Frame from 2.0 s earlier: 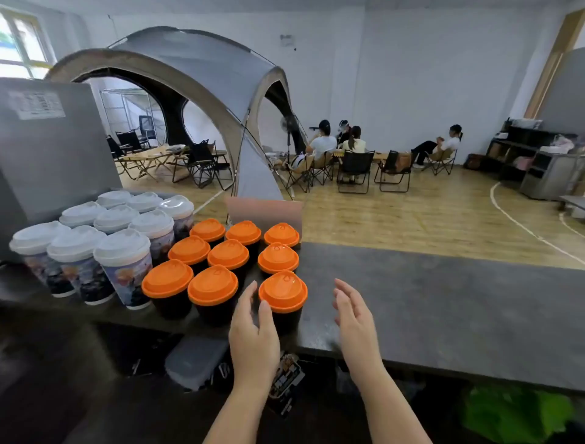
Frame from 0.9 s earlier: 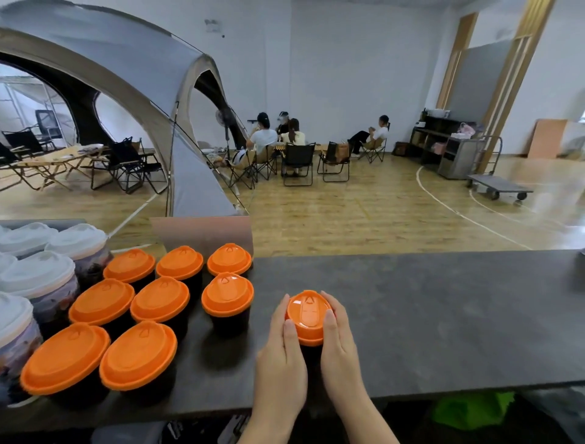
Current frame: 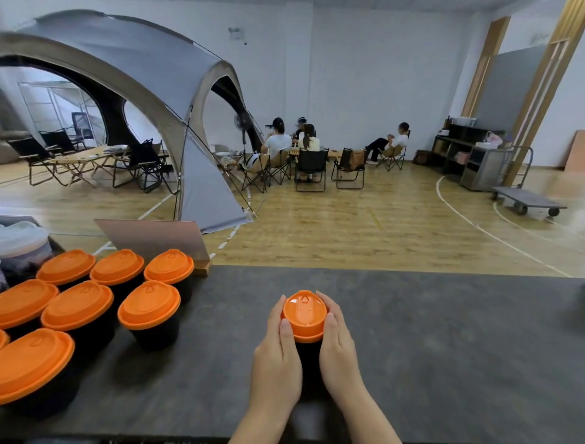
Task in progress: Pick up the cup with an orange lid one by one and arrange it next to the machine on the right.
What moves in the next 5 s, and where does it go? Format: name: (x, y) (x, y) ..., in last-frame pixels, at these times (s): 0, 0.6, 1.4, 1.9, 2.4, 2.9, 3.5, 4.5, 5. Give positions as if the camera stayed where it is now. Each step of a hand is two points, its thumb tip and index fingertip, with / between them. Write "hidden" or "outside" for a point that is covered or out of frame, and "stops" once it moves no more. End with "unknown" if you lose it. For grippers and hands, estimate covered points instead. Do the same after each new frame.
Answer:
black cup with orange lid: (305, 326) (307, 325) (302, 322) (299, 322) (295, 318) (294, 320) (304, 321) (293, 314) (309, 320)
left hand: (287, 319)/(286, 295) (289, 316)/(293, 297) (284, 300)/(290, 286) (278, 289)/(281, 298) (285, 300)/(289, 286) (294, 322)/(282, 291) (293, 323)/(284, 293) (271, 310)/(269, 284) (296, 331)/(289, 293)
right hand: (327, 313)/(314, 296) (331, 314)/(314, 296) (321, 313)/(312, 292) (325, 306)/(320, 303) (314, 315)/(306, 291) (299, 322)/(307, 292) (314, 315)/(320, 305) (312, 328)/(319, 297) (313, 318)/(320, 297)

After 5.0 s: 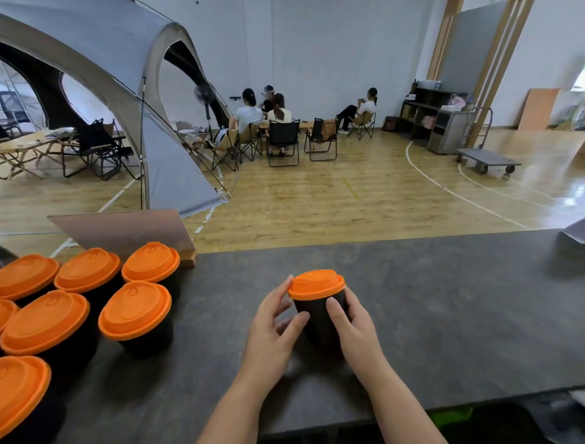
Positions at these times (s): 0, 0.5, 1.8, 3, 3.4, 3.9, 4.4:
black cup with orange lid: (319, 303) (329, 300) outside outside outside hidden hidden
left hand: (304, 315)/(292, 277) (324, 322)/(305, 284) outside outside outside outside outside
right hand: (324, 301)/(325, 277) (352, 298)/(354, 271) outside outside outside outside (424, 439)/(403, 440)

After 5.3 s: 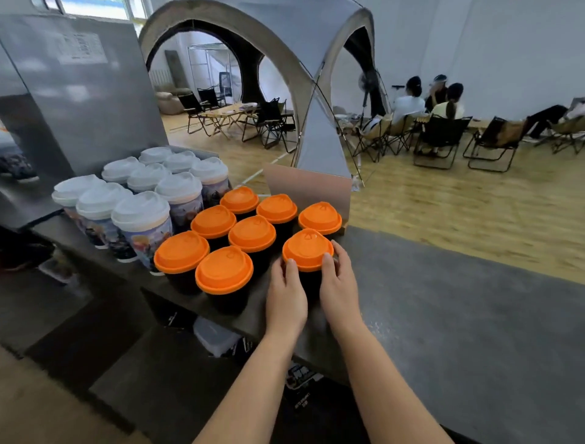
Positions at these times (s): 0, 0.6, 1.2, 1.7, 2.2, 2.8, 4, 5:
black cup with orange lid: (308, 260) (363, 283) (363, 283) (364, 281) (375, 276) (373, 276) (372, 280) (378, 283)
left hand: (289, 256)/(286, 247) (346, 274)/(345, 269) (349, 257)/(361, 246) (351, 256)/(363, 247) (366, 243)/(376, 239) (364, 252)/(367, 241) (355, 257)/(369, 245) (370, 263)/(363, 240)
right hand: (327, 252)/(331, 238) (389, 282)/(389, 267) (384, 269)/(379, 252) (383, 267)/(377, 253) (384, 264)/(392, 249) (396, 264)/(391, 250) (392, 272)/(392, 255) (396, 270)/(396, 260)

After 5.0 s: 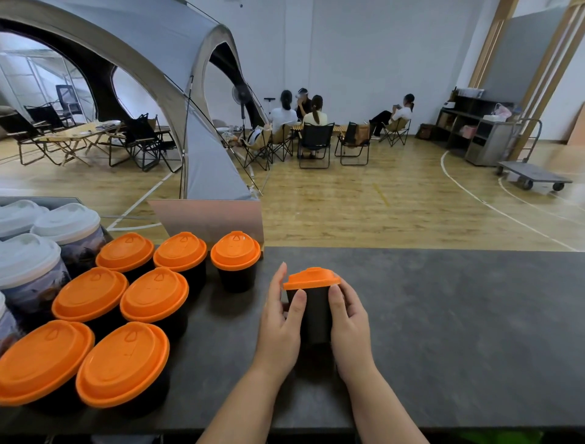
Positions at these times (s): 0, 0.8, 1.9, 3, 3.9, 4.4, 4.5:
black cup with orange lid: (314, 304) (306, 284) (310, 287) outside outside outside outside
left hand: (303, 289)/(288, 264) (293, 284)/(283, 256) (292, 287)/(287, 262) outside outside outside outside
right hand: (329, 288)/(324, 275) (317, 290)/(326, 268) (330, 287)/(334, 265) outside outside outside outside

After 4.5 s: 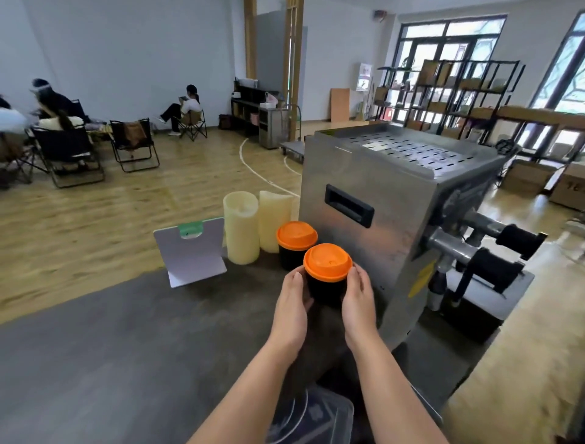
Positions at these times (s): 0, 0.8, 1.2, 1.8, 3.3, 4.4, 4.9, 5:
left hand: (298, 273)/(310, 263) (254, 294)/(272, 283) outside unknown
right hand: (353, 266)/(351, 257) (318, 292)/(316, 276) outside unknown

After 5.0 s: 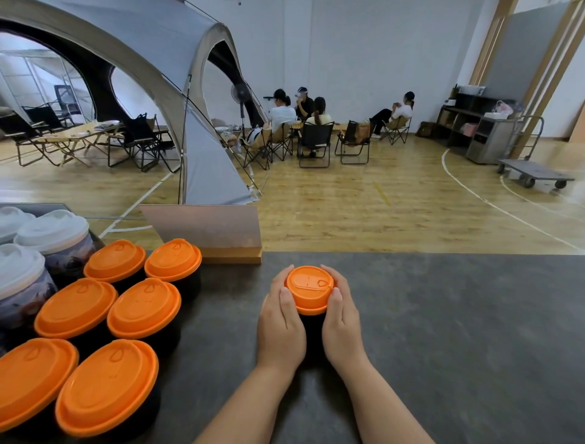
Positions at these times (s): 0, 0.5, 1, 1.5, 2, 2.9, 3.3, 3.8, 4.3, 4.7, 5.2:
black cup with orange lid: (309, 300) (311, 306) (311, 303) (312, 299) (313, 302) (319, 304) (305, 300) (319, 289) (310, 287) (305, 287) (323, 286)
left hand: (283, 286)/(292, 265) (274, 280)/(293, 281) (285, 289)/(295, 269) (282, 286)/(288, 276) (287, 288)/(297, 267) (298, 292)/(305, 269) (276, 285)/(291, 275) (306, 295)/(292, 263) (301, 290)/(280, 261) (284, 287)/(282, 260) (302, 295)/(296, 263)
right hand: (333, 286)/(321, 269) (339, 288)/(326, 272) (336, 291)/(324, 273) (344, 288)/(335, 272) (339, 291)/(325, 272) (348, 286)/(332, 273) (311, 300)/(319, 269) (334, 283)/(328, 271) (332, 287)/(334, 266) (328, 291)/(330, 269) (348, 277)/(341, 258)

